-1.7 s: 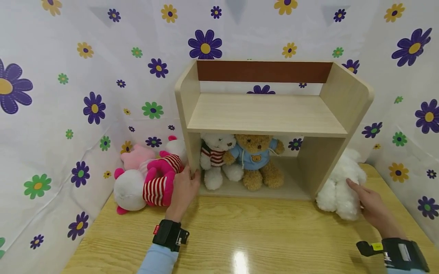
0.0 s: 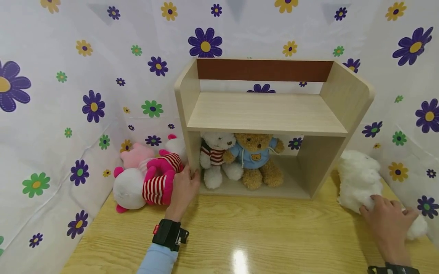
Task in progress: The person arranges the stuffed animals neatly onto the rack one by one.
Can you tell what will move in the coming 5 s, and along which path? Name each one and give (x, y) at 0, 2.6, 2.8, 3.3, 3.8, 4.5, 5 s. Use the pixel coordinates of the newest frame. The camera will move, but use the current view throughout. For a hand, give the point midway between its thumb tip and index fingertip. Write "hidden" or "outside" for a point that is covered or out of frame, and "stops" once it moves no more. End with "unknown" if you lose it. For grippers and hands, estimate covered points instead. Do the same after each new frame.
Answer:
white fluffy teddy bear: (369, 192) (363, 208) (362, 210) (357, 207) (342, 204) (311, 188) (299, 176)
right hand: (354, 199) (345, 196) (345, 198) (340, 201) (327, 198) (304, 181) (295, 171)

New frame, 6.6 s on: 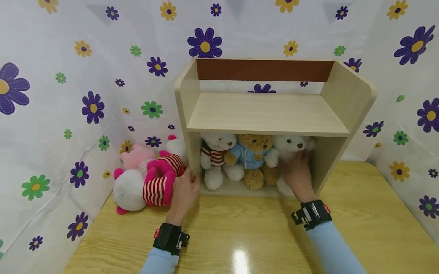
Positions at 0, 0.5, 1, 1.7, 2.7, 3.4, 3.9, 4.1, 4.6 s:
pink and white panda plush with yellow glasses: (145, 190) (145, 190) (145, 190) (145, 190) (143, 189) (145, 201) (148, 205) (148, 205) (149, 208)
left hand: (193, 171) (194, 172) (193, 172) (185, 175) (163, 186) (154, 208) (150, 209) (146, 207) (144, 211)
right hand: (279, 156) (273, 177) (273, 173) (279, 175) (318, 162) stops

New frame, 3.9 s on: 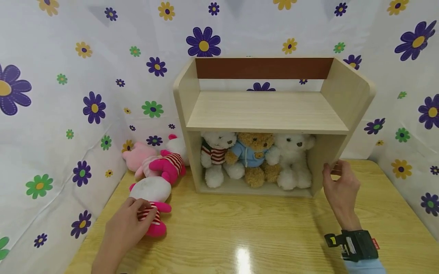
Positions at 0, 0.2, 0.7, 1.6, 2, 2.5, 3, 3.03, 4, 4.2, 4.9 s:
pink and white panda plush with yellow glasses: (149, 203) (149, 203) (150, 206) (160, 216) (156, 214) (152, 209) (152, 209) (152, 209) (150, 209) (152, 207) (167, 202)
left hand: (151, 207) (147, 205) (145, 209) (138, 204) (136, 202) (144, 207) (147, 207) (147, 207) (143, 207) (143, 206) (155, 209)

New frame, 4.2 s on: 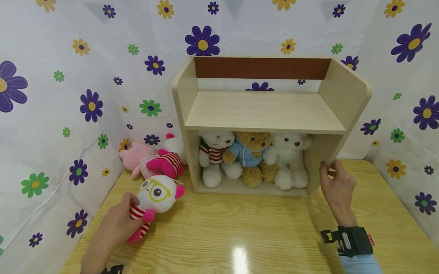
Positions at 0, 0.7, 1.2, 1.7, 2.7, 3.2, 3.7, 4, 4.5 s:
pink and white panda plush with yellow glasses: (150, 206) (165, 201) (175, 201) (188, 198) (203, 167) (199, 145) (214, 117) (218, 98) (223, 75)
left hand: (141, 206) (153, 208) (163, 209) (176, 203) (192, 187) (198, 165) (209, 142) (212, 123) (220, 95)

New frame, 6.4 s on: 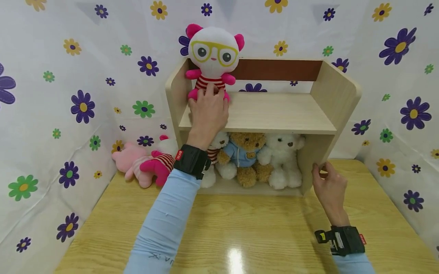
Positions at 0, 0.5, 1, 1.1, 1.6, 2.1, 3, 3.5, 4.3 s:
left hand: (218, 98) (219, 97) (221, 106) (223, 111) (237, 154) (213, 183) (157, 176) (159, 168) (160, 173)

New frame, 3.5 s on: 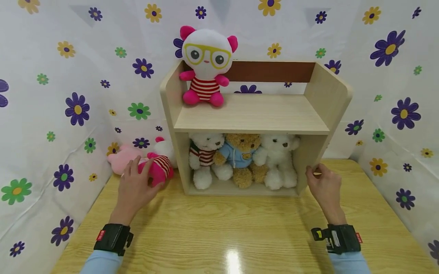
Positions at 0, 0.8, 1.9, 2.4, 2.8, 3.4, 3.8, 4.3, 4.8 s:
pink and white panda plush with yellow glasses: (161, 162) (162, 166) (150, 196) (152, 196) (152, 196) (152, 196) (152, 196) (148, 192) (141, 181)
left hand: (155, 170) (156, 175) (122, 192) (150, 192) (151, 194) (149, 192) (145, 192) (141, 190) (135, 183)

